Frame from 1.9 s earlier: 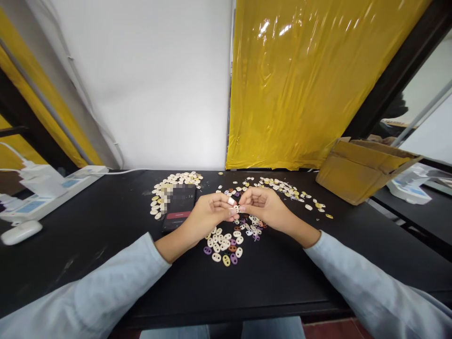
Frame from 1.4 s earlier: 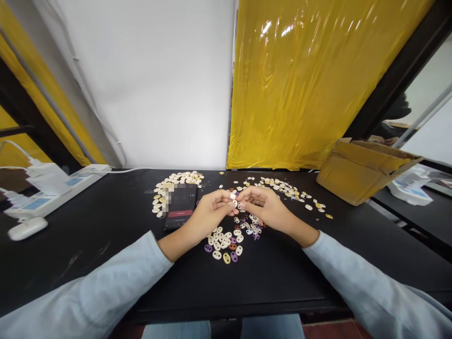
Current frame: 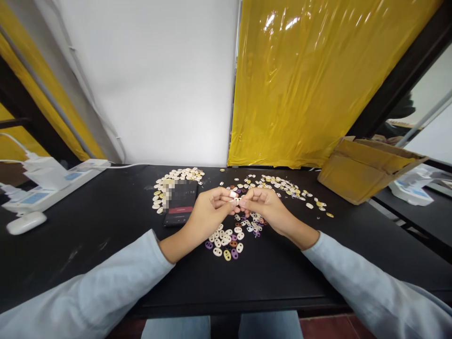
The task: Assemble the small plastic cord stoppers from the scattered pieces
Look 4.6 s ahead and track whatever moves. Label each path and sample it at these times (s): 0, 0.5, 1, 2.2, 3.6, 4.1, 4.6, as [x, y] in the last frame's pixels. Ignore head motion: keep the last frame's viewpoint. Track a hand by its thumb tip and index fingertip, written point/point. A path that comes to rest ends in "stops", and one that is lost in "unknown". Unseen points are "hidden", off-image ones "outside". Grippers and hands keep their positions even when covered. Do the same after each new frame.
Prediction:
left hand: [240, 204]/[238, 200] [241, 201]/[236, 197] [229, 211]/[245, 212] [218, 208]/[228, 211] [225, 214]/[234, 216] [229, 214]/[236, 211] [233, 213]/[235, 211]
right hand: [238, 203]/[243, 207] [238, 203]/[243, 206] [254, 199]/[258, 203] [256, 209]/[256, 209] [260, 208]/[255, 207] [263, 210]/[260, 211] [257, 208]/[258, 210]

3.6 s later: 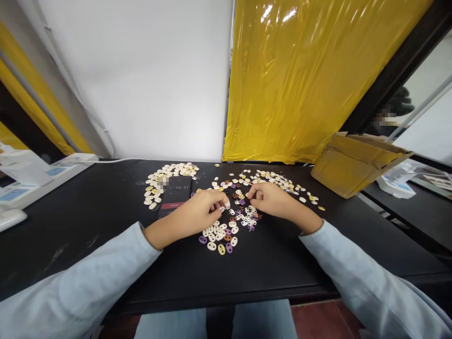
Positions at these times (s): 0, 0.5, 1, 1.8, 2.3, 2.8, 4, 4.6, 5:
left hand: [219, 209]/[228, 211] [223, 209]/[230, 206] [227, 208]/[229, 206] [231, 213]/[235, 209] [232, 212]/[234, 204] [236, 211]/[233, 200] [233, 214]/[233, 200] [226, 201]/[229, 197] [219, 210]/[231, 211]
right hand: [254, 203]/[249, 202] [257, 205]/[254, 206] [251, 202]/[253, 205] [241, 202]/[239, 203] [241, 195]/[240, 192] [237, 202]/[235, 199] [234, 210]/[237, 207] [247, 193]/[248, 192] [249, 195]/[250, 194]

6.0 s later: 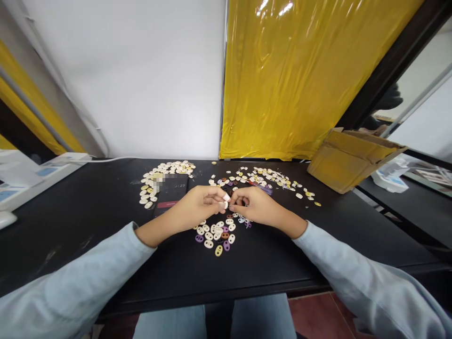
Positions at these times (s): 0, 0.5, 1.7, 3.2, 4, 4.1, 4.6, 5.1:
cream oval stopper piece: hidden hidden hidden hidden [215, 213] [216, 214] [222, 201] [226, 199]
left hand: [225, 208]/[229, 204] [224, 198]/[223, 199] [229, 202]/[229, 199] [214, 202]/[220, 201] [211, 215]/[217, 217] [212, 216]/[219, 216] [224, 203]/[223, 202] [229, 204]/[227, 197]
right hand: [232, 208]/[232, 209] [234, 203]/[234, 207] [233, 207]/[234, 206] [246, 190]/[245, 188] [226, 205]/[224, 203] [226, 206]/[224, 206] [233, 193]/[233, 189] [226, 201]/[232, 198]

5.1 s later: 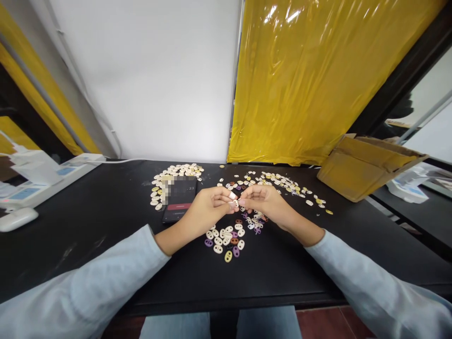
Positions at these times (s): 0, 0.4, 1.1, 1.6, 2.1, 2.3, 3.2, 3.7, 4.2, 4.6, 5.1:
cream oval stopper piece: hidden hidden hidden hidden hidden [230, 208] [233, 198] [236, 203] [237, 202] [238, 199] [236, 206]
left hand: [238, 208]/[237, 202] [239, 204]/[235, 200] [241, 205]/[236, 200] [238, 200]/[233, 197] [229, 206]/[234, 208] [231, 211]/[235, 211] [238, 201]/[238, 205] [237, 204]/[237, 206] [241, 204]/[239, 208] [242, 200]/[240, 203] [224, 232]/[226, 230]
right hand: [236, 206]/[242, 203] [237, 205]/[239, 203] [238, 203]/[242, 202] [240, 200]/[238, 195] [243, 208]/[239, 207] [245, 208]/[238, 207] [243, 198]/[238, 197] [239, 206]/[240, 202] [237, 204]/[243, 198] [239, 199]/[242, 193] [239, 202]/[236, 197]

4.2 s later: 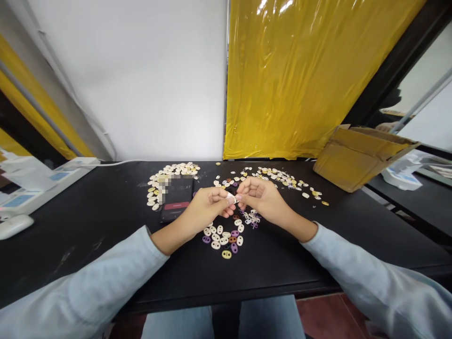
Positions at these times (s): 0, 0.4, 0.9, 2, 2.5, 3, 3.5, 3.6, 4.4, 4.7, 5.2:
cream oval stopper piece: hidden hidden [220, 229] [233, 206] [230, 199] [232, 201] stops
left hand: [237, 200]/[235, 204] [238, 196]/[236, 199] [222, 229]/[223, 227] [235, 210]/[234, 208] [233, 202]/[231, 202] [233, 204]/[233, 201] [236, 204]/[234, 203] [237, 204]/[234, 204] [219, 208]/[221, 210] [215, 228]/[213, 228] [211, 241]/[210, 244]
right hand: [233, 201]/[239, 194] [234, 195]/[238, 189] [236, 198]/[233, 193] [243, 200]/[241, 201] [238, 202]/[238, 200] [235, 203]/[239, 197] [234, 206]/[241, 198] [234, 206]/[241, 198] [243, 210]/[243, 212] [242, 209]/[244, 212] [241, 204]/[244, 207]

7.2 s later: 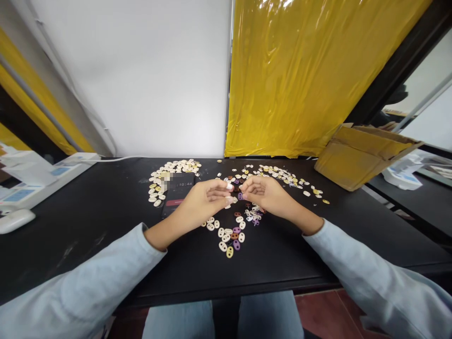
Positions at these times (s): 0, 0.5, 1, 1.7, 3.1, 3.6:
cream oval stopper piece: hidden [230, 229] [230, 222] [233, 201] stops
small white stopper insert: hidden hidden [247, 210] [239, 201] [237, 198] hidden
left hand: [236, 203]/[235, 195] [228, 228]/[233, 231] [229, 222]/[232, 225] [237, 202]/[233, 199] [238, 199]/[231, 196] [227, 205]/[228, 209]
right hand: [241, 198]/[242, 194] [244, 200]/[242, 200] [247, 214]/[246, 213] [238, 205]/[238, 198] [234, 199]/[243, 196] [248, 201]/[248, 203]

